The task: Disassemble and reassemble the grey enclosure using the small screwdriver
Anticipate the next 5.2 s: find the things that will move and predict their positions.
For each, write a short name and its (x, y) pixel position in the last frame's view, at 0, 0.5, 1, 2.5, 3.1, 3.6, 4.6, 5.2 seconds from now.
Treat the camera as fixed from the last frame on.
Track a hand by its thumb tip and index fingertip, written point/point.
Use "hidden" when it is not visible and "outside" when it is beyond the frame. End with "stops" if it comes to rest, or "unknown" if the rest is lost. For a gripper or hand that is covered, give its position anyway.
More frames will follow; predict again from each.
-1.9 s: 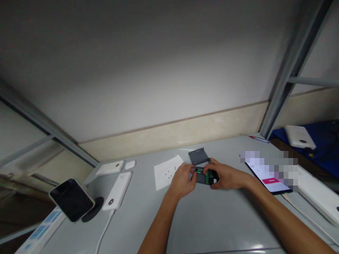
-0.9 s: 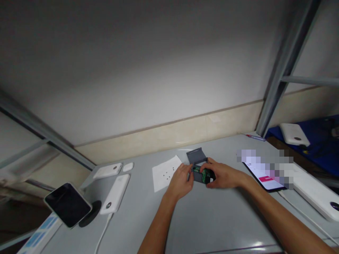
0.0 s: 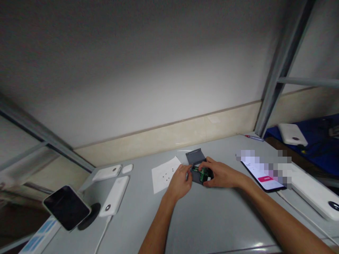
grey enclosure with green circuit board: (201, 175) (200, 175) (201, 176) (205, 179) (202, 183) stops
small red-handled screwdriver: hidden hidden hidden hidden (214, 151) (186, 175) (195, 160) (194, 161)
left hand: (190, 173)/(195, 167) (190, 171)/(194, 165) (191, 174)/(194, 168) (193, 178)/(198, 171) (162, 170)/(170, 165) (166, 171)/(176, 168) (183, 169)/(183, 165) (180, 167)/(182, 169)
right hand: (207, 184)/(200, 172) (204, 183)/(199, 172) (206, 189)/(199, 173) (216, 191)/(202, 175) (209, 151)/(206, 149) (188, 179)/(184, 175) (200, 157)/(198, 156) (199, 158)/(197, 158)

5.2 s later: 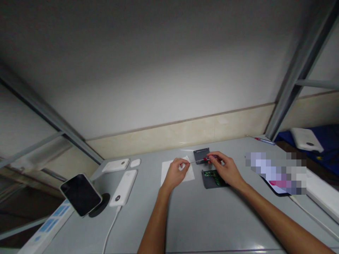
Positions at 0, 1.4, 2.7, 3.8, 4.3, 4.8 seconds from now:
small red-handled screwdriver: (204, 159) (205, 158) (203, 161) (209, 160) (215, 157) (212, 158)
left hand: (188, 164)/(190, 166) (190, 164)/(191, 165) (189, 164)/(191, 166) (199, 169)/(200, 171) (207, 177)/(207, 167) (206, 177)/(209, 167)
right hand: (209, 157)/(206, 157) (210, 156)/(207, 156) (210, 161)/(206, 160) (210, 158)/(209, 156) (217, 152)/(215, 149) (211, 157)/(209, 154)

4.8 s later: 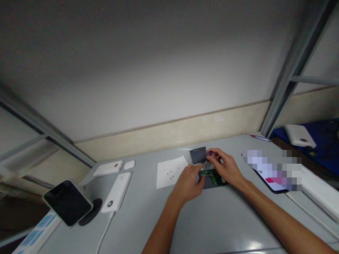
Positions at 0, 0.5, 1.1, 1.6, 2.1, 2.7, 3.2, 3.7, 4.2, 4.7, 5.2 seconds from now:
small red-handled screwdriver: (209, 158) (207, 159) (204, 161) (201, 158) (204, 162) (204, 161) (202, 163) (202, 162) (202, 162) (203, 150) (191, 167)
left hand: (204, 178)/(206, 167) (204, 179)/(207, 169) (198, 165)/(205, 162) (195, 160)/(200, 159) (204, 165)/(207, 168) (204, 165)/(208, 170) (205, 166)/(209, 171) (205, 166)/(208, 167) (205, 165)/(208, 168) (167, 154)/(171, 154) (167, 154)/(172, 154)
right hand: (208, 157)/(206, 153) (206, 159)/(203, 152) (208, 158)/(201, 156) (203, 155)/(199, 156) (203, 158)/(197, 156) (202, 158)/(199, 157) (202, 159)/(198, 160) (202, 158)/(196, 159) (202, 161)/(196, 158) (207, 152)/(209, 151) (196, 168)/(197, 169)

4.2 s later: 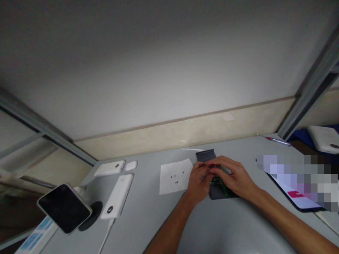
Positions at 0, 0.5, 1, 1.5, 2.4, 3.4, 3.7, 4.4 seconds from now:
small red-handled screwdriver: (211, 168) (212, 155) (198, 172) (219, 154) stops
left hand: (214, 171)/(218, 174) (171, 156)/(176, 156) (171, 156)/(177, 157) (200, 167)/(202, 161) (206, 167)/(206, 168) (205, 164)/(203, 163) (205, 164)/(202, 163) (206, 166)/(204, 165)
right hand: (212, 168)/(205, 164) (218, 157)/(220, 156) (204, 174)/(204, 174) (227, 148)/(226, 146) (226, 150)/(224, 148) (229, 148)/(228, 147) (232, 148)/(229, 148) (229, 150)/(227, 149)

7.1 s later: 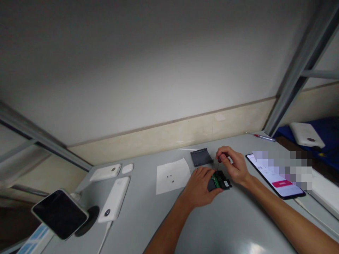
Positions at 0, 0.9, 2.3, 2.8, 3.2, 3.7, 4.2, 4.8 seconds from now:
right hand: (221, 156)/(217, 158) (218, 159)/(217, 162) (218, 156)/(217, 159) (219, 156)/(216, 160) (218, 157)/(217, 160) (215, 157)/(214, 159) (215, 163)/(218, 165) (216, 162)/(219, 163)

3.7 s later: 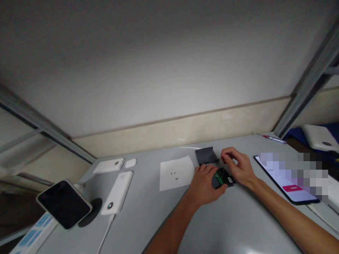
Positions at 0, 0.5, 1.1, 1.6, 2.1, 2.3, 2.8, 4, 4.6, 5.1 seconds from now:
right hand: (223, 156)/(222, 159) (224, 162)/(227, 165) (225, 161)/(228, 163) (226, 157)/(229, 159) (225, 157)/(228, 156) (230, 146)/(222, 157) (230, 152)/(228, 156) (225, 150)/(224, 155) (226, 151)/(224, 157) (228, 149)/(222, 158)

